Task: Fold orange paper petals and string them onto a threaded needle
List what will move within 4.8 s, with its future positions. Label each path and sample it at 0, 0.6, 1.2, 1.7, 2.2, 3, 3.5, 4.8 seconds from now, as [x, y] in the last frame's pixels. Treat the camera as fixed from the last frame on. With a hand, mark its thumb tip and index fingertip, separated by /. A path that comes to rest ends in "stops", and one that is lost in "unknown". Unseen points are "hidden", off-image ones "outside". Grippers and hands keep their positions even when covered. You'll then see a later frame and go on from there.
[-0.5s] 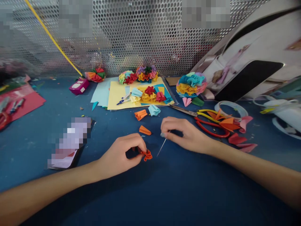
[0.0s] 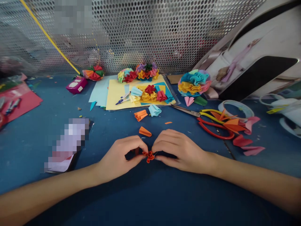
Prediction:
orange folded paper petal cluster: [150, 156] [152, 151] [153, 154] [154, 157] [147, 157] [151, 146] [149, 154] [144, 158]
single orange folded paper petal: [145, 132] [145, 132] [145, 132] [145, 132] [145, 132] [145, 132] [145, 132] [153, 147]
left hand: [143, 154]/[146, 155] [149, 162]/[147, 151] [151, 160]/[151, 142] [153, 163]/[153, 140] [149, 152]/[152, 139] [142, 147]/[139, 144] [142, 155]/[145, 154] [141, 153]/[142, 153]
right hand: [156, 157]/[152, 154] [156, 152]/[158, 156] [159, 154]/[160, 157] [161, 157]/[162, 161] [161, 153]/[157, 148] [156, 149]/[158, 151] [154, 172]/[154, 162] [156, 141]/[158, 142]

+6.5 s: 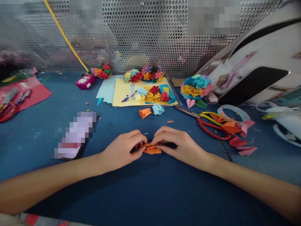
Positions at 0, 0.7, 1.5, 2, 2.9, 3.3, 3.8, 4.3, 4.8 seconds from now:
orange folded paper petal cluster: [152, 151] [150, 153] [151, 154] [148, 145] [150, 150] [151, 150] [151, 148] [152, 147] [153, 149]
left hand: [142, 145]/[146, 146] [141, 143]/[146, 145] [152, 155]/[143, 151] [150, 143]/[144, 142] [154, 146]/[147, 146] [144, 143]/[149, 144] [152, 144]/[147, 139] [148, 139]/[150, 141] [150, 144]/[150, 143]
right hand: [156, 145]/[152, 147] [152, 148]/[151, 147] [150, 149]/[151, 149] [150, 144]/[151, 141] [151, 144]/[154, 148] [153, 143]/[157, 148] [152, 143]/[154, 148] [153, 143]/[157, 147] [150, 144]/[157, 149]

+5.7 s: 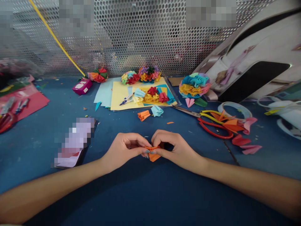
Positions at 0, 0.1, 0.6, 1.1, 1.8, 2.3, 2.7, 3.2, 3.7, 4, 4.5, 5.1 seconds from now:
left hand: [149, 151]/[151, 148] [149, 151]/[151, 148] [150, 152]/[150, 150] [151, 152]/[147, 149] [150, 149]/[150, 142] [147, 148]/[150, 138] [147, 148]/[152, 136] [147, 149]/[152, 133] [147, 150]/[152, 131] [147, 151]/[153, 136] [151, 152]/[150, 142] [149, 149]/[148, 144]
right hand: [149, 151]/[158, 154] [149, 151]/[158, 154] [150, 152]/[158, 153] [152, 151]/[154, 152] [152, 148]/[154, 148] [152, 147]/[158, 151] [152, 147]/[156, 151] [153, 148]/[157, 152] [152, 149]/[154, 146] [153, 148]/[157, 147] [152, 149]/[155, 147] [150, 151]/[155, 148]

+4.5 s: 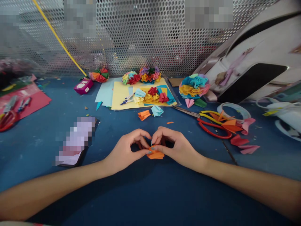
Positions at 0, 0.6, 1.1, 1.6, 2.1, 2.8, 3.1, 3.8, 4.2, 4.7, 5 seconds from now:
orange folded paper petal cluster: [155, 154] [153, 155] [154, 152] [155, 154] [153, 156] [153, 159] stops
left hand: [151, 151]/[150, 141] [149, 148]/[148, 143] [148, 146]/[147, 142] [154, 153]/[150, 146] [153, 153]/[148, 147] [152, 153]/[146, 155] stops

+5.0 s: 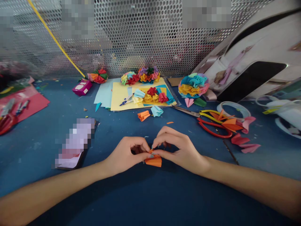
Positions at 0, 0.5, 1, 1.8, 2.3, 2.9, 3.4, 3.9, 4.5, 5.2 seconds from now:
threaded sewing needle: hidden hidden hidden hidden hidden hidden hidden [162, 150] [167, 147] [171, 144]
left hand: [153, 154]/[148, 157] [152, 152]/[153, 155] [150, 150]/[155, 156] [150, 151]/[153, 158] [149, 157]/[154, 158] [150, 155]/[151, 158] [151, 154]/[150, 159] [151, 155]/[154, 160] [149, 156]/[153, 161] [150, 155]/[154, 158]
right hand: [153, 151]/[153, 149] [153, 148]/[154, 149] [154, 148]/[155, 149] [154, 150]/[155, 152] [154, 149]/[156, 151] [153, 150]/[155, 150] [152, 152]/[154, 151] [158, 133]/[156, 138] unknown

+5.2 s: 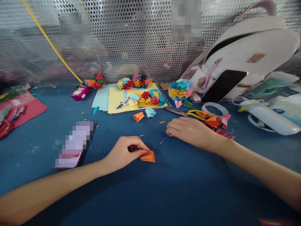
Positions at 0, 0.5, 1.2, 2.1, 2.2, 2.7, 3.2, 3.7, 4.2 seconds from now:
orange folded paper petal cluster: [148, 156] [146, 153] [150, 146] [151, 147] [151, 148] [151, 149] [151, 151] [151, 152] [152, 153]
threaded sewing needle: [164, 141] [153, 146] [153, 139] [153, 140] [153, 140] [153, 141] [153, 142] stops
left hand: [146, 151]/[149, 154] [144, 147]/[145, 149] [148, 142]/[151, 142] [151, 143]/[150, 143] [150, 144]/[150, 144] [150, 143]/[153, 145] [151, 143]/[150, 146] [148, 144]/[150, 148] [148, 145]/[151, 149]
right hand: [169, 132]/[170, 135] [157, 143]/[157, 146] [155, 137]/[155, 139] [155, 137]/[155, 138] [155, 138]/[155, 139] [156, 140]/[156, 141] [156, 142]/[156, 144] [155, 142]/[155, 143] [157, 140]/[155, 143]

